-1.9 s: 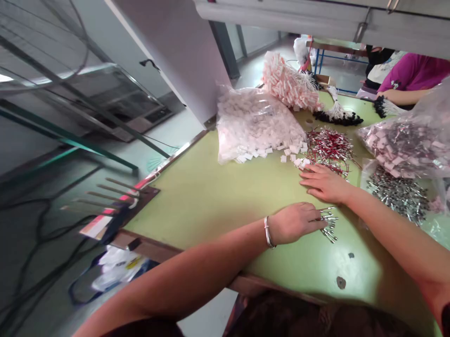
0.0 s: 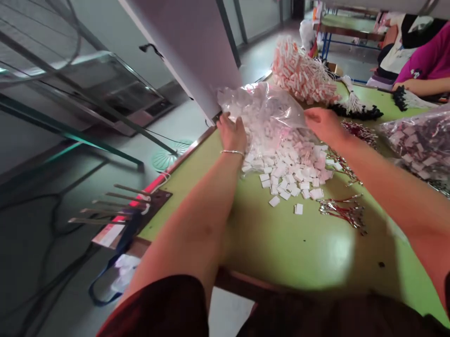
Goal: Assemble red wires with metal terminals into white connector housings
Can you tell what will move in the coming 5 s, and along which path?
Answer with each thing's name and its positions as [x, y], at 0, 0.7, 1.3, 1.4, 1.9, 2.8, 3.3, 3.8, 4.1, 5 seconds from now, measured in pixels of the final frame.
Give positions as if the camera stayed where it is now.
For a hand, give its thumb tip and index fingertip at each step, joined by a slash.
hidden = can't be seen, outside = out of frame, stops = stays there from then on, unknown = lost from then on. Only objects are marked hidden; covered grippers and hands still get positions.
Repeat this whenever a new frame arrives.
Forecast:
clear bag of white connector housings: [269, 122] [279, 132] stops
small bunch of red wires with terminals: [345, 211] [341, 211] [346, 220] stops
white connector housing: hidden [306, 212] [348, 217] [345, 216] [341, 219] [338, 276] stops
red wire with metal terminals: hidden hidden [355, 208] [362, 207] [356, 221] [363, 291] stops
white connector housing: hidden hidden hidden hidden hidden hidden [318, 199] [331, 208] [334, 213] [336, 258]
red wire with metal terminals: hidden hidden hidden hidden hidden hidden [348, 205] [349, 214] [350, 216] [359, 266]
left hand: [238, 119]/[234, 114] [304, 209]/[303, 207] [340, 199]/[336, 206] [339, 201]/[336, 208] [334, 203]/[332, 212] [316, 201]/[322, 196] [319, 202]/[320, 199] [331, 212]/[331, 204] [335, 214]/[333, 207] [301, 196]/[309, 194]
right hand: [306, 124]/[302, 124] [346, 204]/[344, 209] [350, 203]/[350, 208] [354, 205]/[353, 210] [351, 218]/[349, 224] [348, 223]/[349, 230] [345, 207]/[347, 210] [348, 217]/[349, 224] [349, 218]/[351, 225] [343, 207]/[342, 210]

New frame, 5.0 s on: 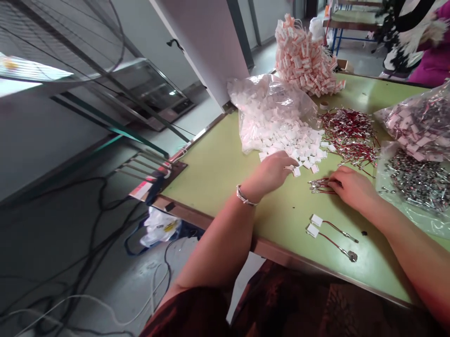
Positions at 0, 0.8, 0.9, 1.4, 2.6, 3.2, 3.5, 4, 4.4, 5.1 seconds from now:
white connector housing: [291, 168] [312, 173] [313, 175] [314, 184] [320, 190] [317, 233] stops
red wire with metal terminals: hidden [331, 181] [331, 182] [329, 188] [329, 190] [340, 232] stops
white connector housing: hidden hidden hidden hidden hidden hidden hidden [302, 162] [311, 169] [319, 184]
red wire with metal terminals: hidden hidden hidden hidden hidden hidden hidden [325, 174] [330, 176] [328, 185]
left hand: [290, 169]/[299, 168] [311, 177]/[313, 173] [312, 178]/[314, 174] [314, 186]/[315, 180] [321, 196]/[320, 190] [309, 172]/[322, 172] [309, 169]/[316, 170] [306, 162]/[306, 157] [313, 170]/[314, 166] [321, 188]/[323, 184]
right hand: [331, 182]/[330, 186] [331, 185]/[332, 192] [330, 186]/[332, 195] [330, 193]/[330, 201] [329, 194]/[334, 203] [338, 187]/[341, 196] [335, 180]/[332, 185] [328, 175]/[326, 179] [333, 177]/[332, 181] [327, 187]/[330, 196]

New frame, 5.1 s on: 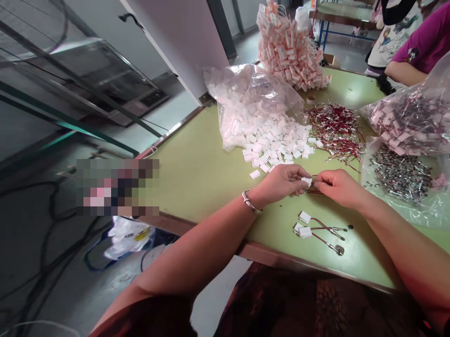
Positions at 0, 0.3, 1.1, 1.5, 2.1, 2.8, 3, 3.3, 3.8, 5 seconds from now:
small bunch of red wires with terminals: [313, 187] [313, 187] [313, 187] [313, 187] [313, 187] [309, 187] [310, 185] [314, 174] stops
white connector housing: [307, 182] [309, 192] [302, 204] stops
red wire with metal terminals: [316, 182] [318, 192] [320, 206] stops
white connector housing: hidden hidden [294, 162] [302, 170] [308, 180] [301, 218] [301, 218] [301, 218] [301, 218] hidden
red wire with metal terminals: hidden hidden [323, 169] [317, 174] [315, 180] [320, 217] [320, 217] [320, 217] [320, 217] hidden
white connector housing: hidden hidden hidden hidden hidden [267, 176] [264, 171] [277, 176] [300, 176] [303, 212]
red wire with metal terminals: hidden hidden hidden hidden hidden hidden hidden [318, 178] [317, 178] [322, 214]
left hand: [309, 185]/[311, 181] [306, 187]/[307, 187] [296, 162]/[300, 161] [303, 170]/[304, 166] [307, 177]/[308, 178] [262, 170]/[252, 173] [271, 177]/[266, 174] [281, 179]/[278, 177] [302, 180]/[304, 173] [279, 167]/[275, 168]
right hand: [315, 184]/[318, 193] [315, 198]/[320, 205] [326, 171]/[325, 173] [319, 176]/[317, 182] [320, 180]/[320, 187] [316, 195]/[316, 199] [318, 188]/[319, 190] [324, 177]/[324, 180] [319, 181]/[318, 187] [321, 182]/[320, 185]

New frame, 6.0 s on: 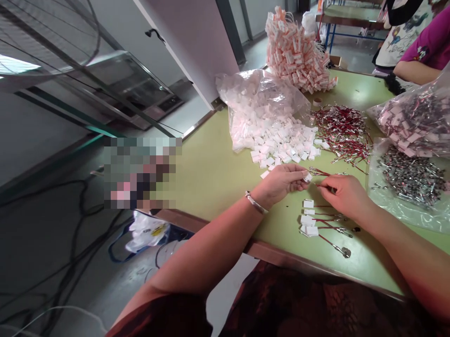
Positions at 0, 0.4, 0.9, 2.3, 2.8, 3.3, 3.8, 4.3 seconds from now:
white connector housing: [307, 178] [310, 178] [312, 191] [308, 204] hidden hidden hidden hidden
red wire with metal terminals: [321, 185] [322, 182] [321, 192] [327, 207] hidden hidden hidden hidden
white connector housing: hidden hidden hidden [294, 174] [305, 175] [307, 177] [314, 189] [304, 209]
red wire with metal terminals: hidden hidden hidden [326, 176] [319, 187] [317, 187] [322, 191] [323, 209]
left hand: [308, 173]/[308, 176] [310, 175]/[309, 176] [317, 188]/[311, 190] [296, 180]/[297, 174] [305, 172]/[309, 171] [308, 174]/[308, 171] [319, 191]/[317, 188] [277, 170]/[282, 169]
right hand: [322, 188]/[322, 196] [328, 185]/[327, 193] [324, 195]/[326, 203] [326, 178]/[325, 182] [318, 191]/[322, 200] [317, 191]/[319, 200] [320, 194]/[325, 202] [329, 180]/[328, 186]

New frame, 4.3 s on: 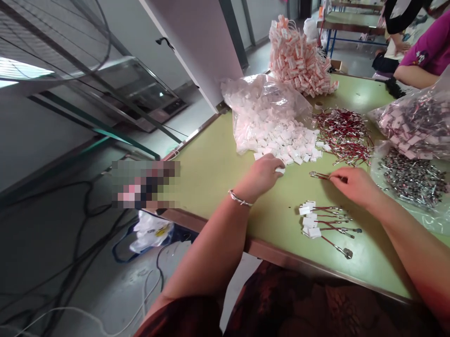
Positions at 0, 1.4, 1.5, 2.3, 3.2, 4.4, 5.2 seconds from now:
white connector housing: [280, 169] [305, 175] [304, 175] [307, 177] [305, 203] hidden hidden
red wire with metal terminals: [327, 177] [320, 184] [320, 183] [320, 183] [318, 206] hidden hidden
white connector housing: hidden hidden hidden hidden hidden [304, 170] [313, 190]
red wire with metal terminals: hidden hidden hidden hidden hidden [318, 181] [322, 192]
left hand: [279, 171]/[284, 170] [304, 174]/[309, 174] [303, 173]/[308, 173] [305, 177]/[309, 173] [285, 160]/[280, 162] [303, 170]/[303, 168] [312, 181]/[309, 182]
right hand: [331, 181]/[329, 187] [320, 188]/[319, 194] [320, 187]/[320, 193] [321, 187]/[320, 194] [320, 195]/[320, 203] [319, 185]/[322, 193] [322, 190]/[324, 197]

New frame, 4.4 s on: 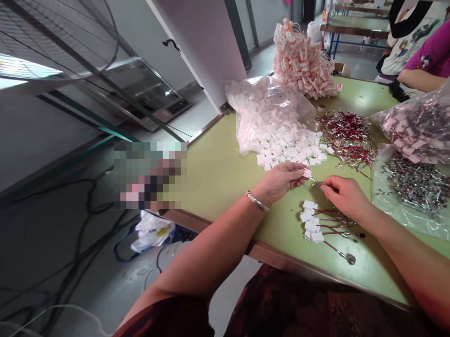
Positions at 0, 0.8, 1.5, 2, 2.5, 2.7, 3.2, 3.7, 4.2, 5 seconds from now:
white connector housing: [307, 173] [315, 193] [318, 197] [318, 197] [318, 197] [318, 197] [318, 197] hidden hidden hidden
red wire with metal terminals: [322, 184] [325, 195] [333, 207] [333, 207] [333, 207] hidden hidden hidden hidden hidden
white connector housing: hidden hidden [300, 170] [310, 174] [316, 181] [315, 187] [322, 210] [324, 205] [326, 201] [326, 201]
red wire with metal terminals: hidden hidden [327, 181] [326, 181] [324, 184] [322, 188] [332, 214] [339, 207] stops
left hand: [306, 172]/[306, 170] [315, 184]/[312, 185] [299, 172]/[300, 167] [311, 179]/[313, 173] [316, 186]/[317, 181] [316, 189]/[320, 186] [338, 183]/[339, 188] [343, 190]/[340, 196] [342, 182]/[343, 186] [357, 174]/[351, 182]
right hand: [322, 189]/[325, 196] [325, 193]/[327, 201] [331, 181]/[331, 185] [327, 183]/[326, 188] [329, 186]/[328, 192] [327, 191]/[326, 195] [333, 210]/[332, 219] [365, 183]/[364, 186] [362, 189]/[356, 190] [396, 190]/[390, 192]

